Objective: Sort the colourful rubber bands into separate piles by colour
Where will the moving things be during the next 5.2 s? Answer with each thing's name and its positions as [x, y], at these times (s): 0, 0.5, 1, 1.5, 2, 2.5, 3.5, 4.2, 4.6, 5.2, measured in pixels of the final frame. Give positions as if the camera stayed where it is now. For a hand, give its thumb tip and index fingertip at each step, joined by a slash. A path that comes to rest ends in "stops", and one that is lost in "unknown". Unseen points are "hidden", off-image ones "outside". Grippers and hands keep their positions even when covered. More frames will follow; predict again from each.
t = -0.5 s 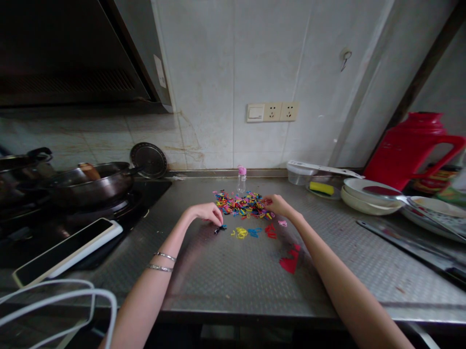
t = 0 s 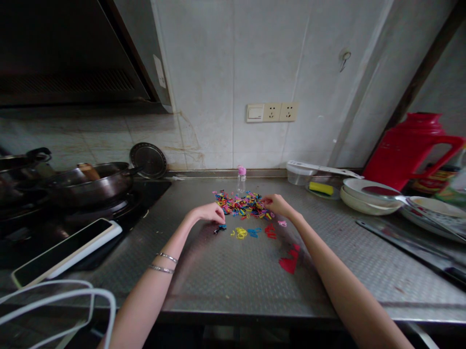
blue rubber band: hidden [231, 215] [255, 232] hidden hidden hidden hidden hidden hidden hidden
pink rubber band: hidden hidden hidden hidden [274, 202] [270, 202] [265, 197] [275, 201] [282, 221] hidden
black rubber band: hidden hidden hidden hidden hidden hidden [262, 199] [238, 202] [218, 223] hidden
left hand: [224, 225]/[223, 225] [229, 218]/[230, 220] [253, 231]/[255, 232] [244, 210]/[245, 212] [231, 203]/[232, 206] [230, 205]/[230, 208] [262, 203]/[266, 198] [237, 203]/[238, 202] [215, 221]/[216, 221] [215, 216]/[215, 215]
right hand: [267, 205]/[261, 203] [267, 205]/[262, 203] [268, 205]/[262, 202] [268, 204]/[262, 202] [280, 210]/[272, 207] [278, 207]/[273, 202] [268, 200]/[265, 194] [281, 211]/[275, 205] [288, 221]/[284, 223] [275, 215]/[270, 211]

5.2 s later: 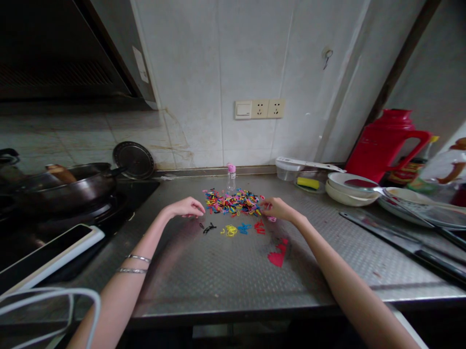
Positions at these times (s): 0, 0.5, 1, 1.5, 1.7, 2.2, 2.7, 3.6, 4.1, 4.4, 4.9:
red rubber band: hidden hidden [207, 206] [209, 210] [212, 207] [262, 226] hidden hidden hidden hidden hidden
yellow rubber band: hidden hidden hidden hidden hidden hidden hidden [244, 204] [245, 203] [238, 208] [232, 220]
left hand: [204, 215]/[205, 214] [206, 208]/[207, 209] [209, 208]/[209, 208] [209, 210]/[209, 213] [213, 208]/[214, 210] [259, 226]/[262, 228] [234, 205]/[236, 206] [245, 206]/[244, 201] [233, 202]/[235, 204] [232, 222]/[235, 221] [223, 208]/[223, 212]
right hand: [264, 211]/[260, 207] [269, 206]/[263, 203] [275, 214]/[271, 213] [275, 209]/[270, 210] [275, 207]/[270, 207] [269, 211]/[262, 209] [263, 211]/[255, 209] [245, 206]/[242, 199] [246, 204]/[244, 199] [242, 213]/[237, 206] [238, 221]/[231, 216]

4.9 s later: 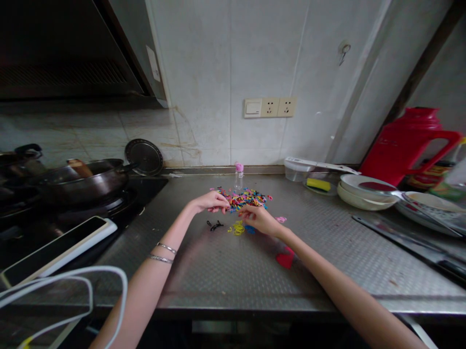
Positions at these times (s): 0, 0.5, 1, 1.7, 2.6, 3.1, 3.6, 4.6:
blue rubber band: hidden hidden hidden [211, 191] [254, 223] hidden hidden hidden
left hand: [231, 206]/[230, 210] [217, 206]/[217, 206] [210, 202]/[211, 204] [208, 194]/[210, 192] [252, 224]/[256, 223] [241, 208]/[244, 208] [236, 206]/[240, 204] [250, 212]/[250, 213]
right hand: [246, 220]/[238, 215] [255, 207]/[250, 204] [260, 205]/[254, 202] [261, 205]/[255, 202] [272, 209]/[266, 206] [264, 212]/[262, 213] [270, 206]/[268, 209] [275, 211]/[271, 213]

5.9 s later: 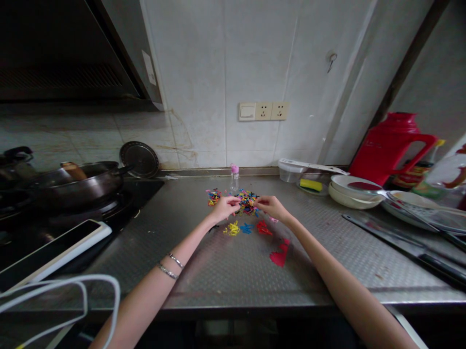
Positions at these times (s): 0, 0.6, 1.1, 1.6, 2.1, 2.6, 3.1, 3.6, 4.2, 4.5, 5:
yellow rubber band: [253, 203] [245, 206] [236, 221] hidden hidden hidden hidden hidden hidden hidden hidden
pink rubber band: hidden [243, 206] [228, 197] [231, 197] [264, 209] [283, 219] hidden hidden hidden hidden hidden
pink rubber band: hidden hidden hidden hidden hidden hidden hidden [264, 199] [274, 210] [273, 217] hidden
left hand: [239, 208]/[242, 201] [245, 208]/[248, 207] [230, 198]/[229, 202] [230, 199]/[231, 203] [263, 212]/[264, 213] [281, 216]/[280, 213] [212, 189]/[215, 190] [207, 190]/[208, 191] [204, 192]/[205, 191] [206, 190]/[206, 189] [208, 191]/[209, 191]
right hand: [254, 204]/[253, 207] [246, 207]/[246, 211] [238, 222]/[237, 223] [241, 216]/[237, 215] [274, 192]/[271, 192] [278, 195]/[275, 193] [266, 201]/[262, 198] [269, 200]/[264, 196] [278, 212]/[274, 213] [277, 216]/[274, 218] [275, 205]/[271, 205]

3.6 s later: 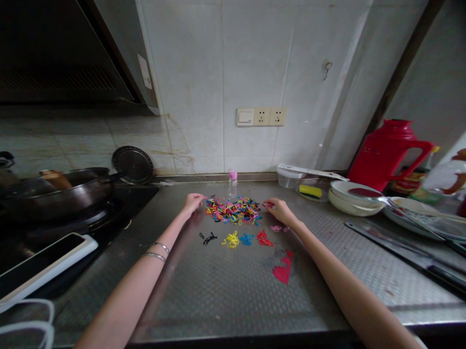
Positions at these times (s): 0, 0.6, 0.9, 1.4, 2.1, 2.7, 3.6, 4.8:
pink rubber band: [264, 207] [274, 219] [274, 227] hidden hidden hidden hidden hidden
pink rubber band: hidden hidden hidden [206, 197] [204, 198] [270, 219] hidden hidden
red rubber band: hidden hidden hidden hidden hidden hidden [262, 207] [261, 230]
left hand: [204, 198]/[206, 198] [201, 199]/[202, 198] [203, 197]/[203, 196] [205, 198]/[206, 198] [204, 197]/[203, 198] [268, 218]/[268, 219] [219, 200]/[220, 200] [208, 218]/[211, 218]
right hand: [268, 207]/[264, 204] [279, 221]/[274, 222] [278, 226]/[275, 227] [276, 214]/[271, 214] [277, 210]/[272, 211] [278, 204]/[273, 202] [268, 210]/[263, 209] [270, 227]/[261, 228]

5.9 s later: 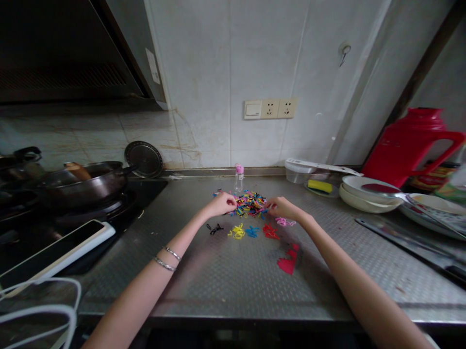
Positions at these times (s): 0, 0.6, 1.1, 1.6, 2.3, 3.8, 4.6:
blue rubber band: [265, 207] [265, 204] [256, 215] [254, 228] hidden hidden hidden
left hand: [235, 207]/[236, 210] [249, 219]/[252, 221] [235, 204]/[237, 206] [221, 206]/[223, 207] [228, 211]/[230, 213] [239, 204]/[239, 204] [260, 208]/[261, 208]
right hand: [272, 212]/[265, 209] [271, 207]/[265, 206] [264, 217]/[255, 218] [263, 217]/[256, 218] [270, 210]/[265, 210] [257, 209]/[248, 195] [274, 190]/[272, 191]

